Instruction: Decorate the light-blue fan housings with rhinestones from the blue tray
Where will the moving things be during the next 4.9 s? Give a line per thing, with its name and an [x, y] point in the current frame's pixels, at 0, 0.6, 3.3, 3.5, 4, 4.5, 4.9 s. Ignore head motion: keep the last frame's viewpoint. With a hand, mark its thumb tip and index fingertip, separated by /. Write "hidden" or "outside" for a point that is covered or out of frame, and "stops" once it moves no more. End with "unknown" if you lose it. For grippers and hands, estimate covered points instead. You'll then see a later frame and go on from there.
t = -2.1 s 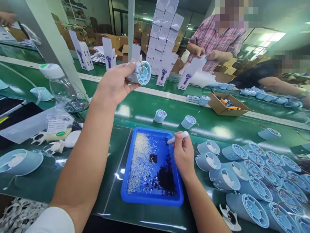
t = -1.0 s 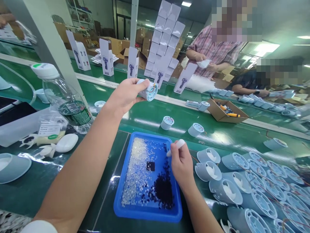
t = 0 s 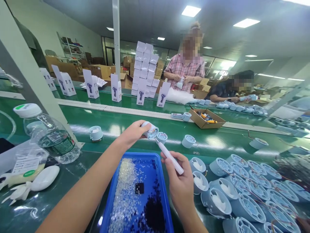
white rhinestone picker pen: [170, 157] [169, 156] [162, 160] [158, 165] [157, 166] [160, 169] [159, 172]
light-blue fan housing: hidden hidden [128, 133] [133, 132] [140, 135] [138, 138] [147, 127]
left hand: [154, 124]/[153, 127] [158, 129]/[155, 130] [133, 135]/[133, 131] [134, 137]/[137, 129] [142, 144]/[146, 135] [142, 142]/[146, 135] [152, 126]/[153, 118]
right hand: [168, 158]/[169, 154] [167, 157]/[168, 153] [183, 151]/[180, 155] [156, 163]/[154, 164] [156, 164]/[155, 165] [156, 167]/[158, 172] [155, 167]/[158, 173]

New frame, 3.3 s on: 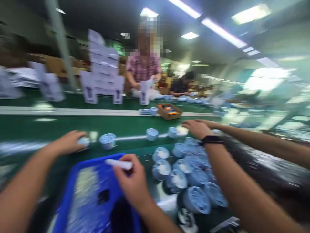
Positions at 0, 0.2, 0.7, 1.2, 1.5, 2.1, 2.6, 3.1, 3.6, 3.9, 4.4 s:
white rhinestone picker pen: [120, 164] [116, 170] [117, 171] [120, 174] [119, 178] [115, 177] [121, 176] [137, 161] stops
light-blue fan housing: [83, 142] [88, 139] [94, 141] [93, 145] [96, 130] [71, 112] [106, 132] [117, 140] stops
left hand: [91, 143]/[92, 138] [89, 146]/[95, 135] [95, 153]/[103, 140] [96, 150]/[102, 140] [94, 130]/[100, 120] [63, 105]/[74, 104] [103, 122]/[103, 127] [118, 130]/[117, 135] [119, 132]/[117, 136] stops
right hand: [140, 148]/[139, 153] [113, 169]/[113, 171] [115, 170]/[116, 171] [116, 174]/[119, 178] [115, 174]/[119, 179] [111, 181]/[115, 182] [118, 177]/[120, 171] [139, 161]/[137, 156] [135, 160]/[136, 155] stops

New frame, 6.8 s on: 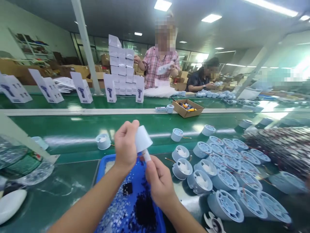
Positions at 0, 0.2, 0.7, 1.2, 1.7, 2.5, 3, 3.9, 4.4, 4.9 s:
white rhinestone picker pen: [147, 157] [151, 154] [145, 162] [141, 168] [146, 167] [140, 171] [152, 157] [155, 154] [145, 159] [148, 153]
light-blue fan housing: [142, 138] [146, 134] [104, 145] [104, 145] [104, 145] [104, 145] hidden hidden hidden hidden
light-blue fan housing: hidden hidden hidden [72, 149] [47, 132] [14, 151] [68, 148] [94, 142] hidden [108, 136]
left hand: [139, 122]/[133, 136] [149, 127]/[138, 130] [103, 146]/[108, 137] [124, 135]/[118, 129] [93, 104]/[95, 103] [103, 108]/[105, 111] [131, 124]/[130, 128] [140, 131]/[135, 134] [138, 123]/[130, 139] [147, 129]/[138, 132]
right hand: [147, 160]/[138, 161] [148, 159]/[142, 154] [142, 160]/[142, 162] [137, 164]/[140, 167] [141, 163]/[145, 168] [134, 169]/[137, 172] [151, 159]/[154, 154] [153, 154]/[154, 149] [142, 163]/[135, 162] [144, 159]/[142, 155]

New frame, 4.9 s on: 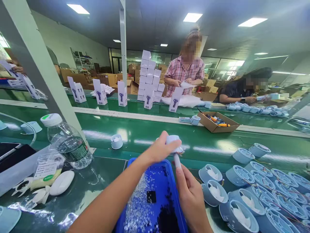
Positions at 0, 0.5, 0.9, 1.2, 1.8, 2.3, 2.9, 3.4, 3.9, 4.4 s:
white rhinestone picker pen: [178, 163] [177, 166] [173, 166] [172, 168] [176, 170] [159, 185] [185, 166] [186, 166] [184, 167] [179, 166]
light-blue fan housing: [174, 144] [143, 141] [143, 147] [143, 147] [143, 147] [143, 147] hidden hidden hidden hidden
light-blue fan housing: [117, 141] [117, 141] [123, 145] [124, 141] [128, 122] [135, 128] [161, 141] [165, 142] [167, 142] [176, 146]
left hand: [180, 138]/[169, 140] [148, 143]/[148, 134] [132, 145]/[132, 139] [131, 142]/[132, 135] [133, 112]/[129, 111] [138, 114]/[139, 118] [165, 131]/[162, 135] [168, 133]/[164, 137] [171, 134]/[164, 139] [177, 135]/[171, 145]
right hand: [175, 168]/[170, 163] [175, 164]/[174, 163] [172, 164]/[171, 163] [168, 166]/[168, 166] [173, 166]/[173, 170] [158, 185]/[158, 186] [184, 168]/[185, 163] [184, 167]/[184, 161] [179, 168]/[178, 164] [181, 169]/[171, 171]

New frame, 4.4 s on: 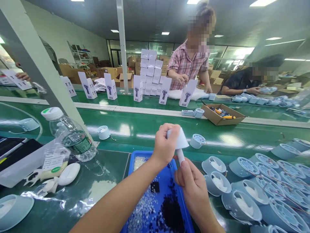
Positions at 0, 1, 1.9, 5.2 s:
white rhinestone picker pen: [181, 157] [170, 167] [170, 171] [178, 172]
light-blue fan housing: [179, 138] [145, 138] [145, 138] hidden
light-blue fan housing: [103, 132] [103, 132] [126, 121] hidden
left hand: [179, 127]/[174, 137] [128, 127]/[124, 119] [134, 112]/[130, 114] outside
right hand: [184, 160]/[173, 162] [168, 165]/[168, 169] [165, 168]/[168, 174] [178, 164]/[175, 165]

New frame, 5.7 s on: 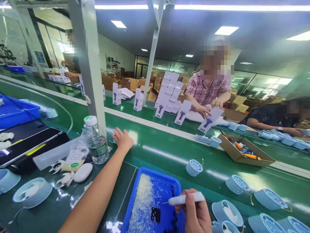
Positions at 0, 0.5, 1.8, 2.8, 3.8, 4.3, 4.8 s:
white rhinestone picker pen: [186, 199] [199, 191] [201, 191] [191, 196] [173, 226] [170, 230] outside
light-blue fan housing: [116, 136] [155, 135] [190, 161] [160, 145] [153, 156] [156, 158] [156, 158]
left hand: [132, 140]/[129, 134] [158, 130]/[154, 133] [193, 154]/[185, 157] [164, 151]/[161, 141] [159, 138]/[154, 145] [154, 132]/[151, 139] [154, 147]/[150, 148]
right hand: [190, 192]/[186, 192] [209, 190]/[202, 189] [199, 191]/[195, 187] [188, 192]/[190, 195] [164, 215]/[170, 228] [160, 222]/outside [158, 227]/outside

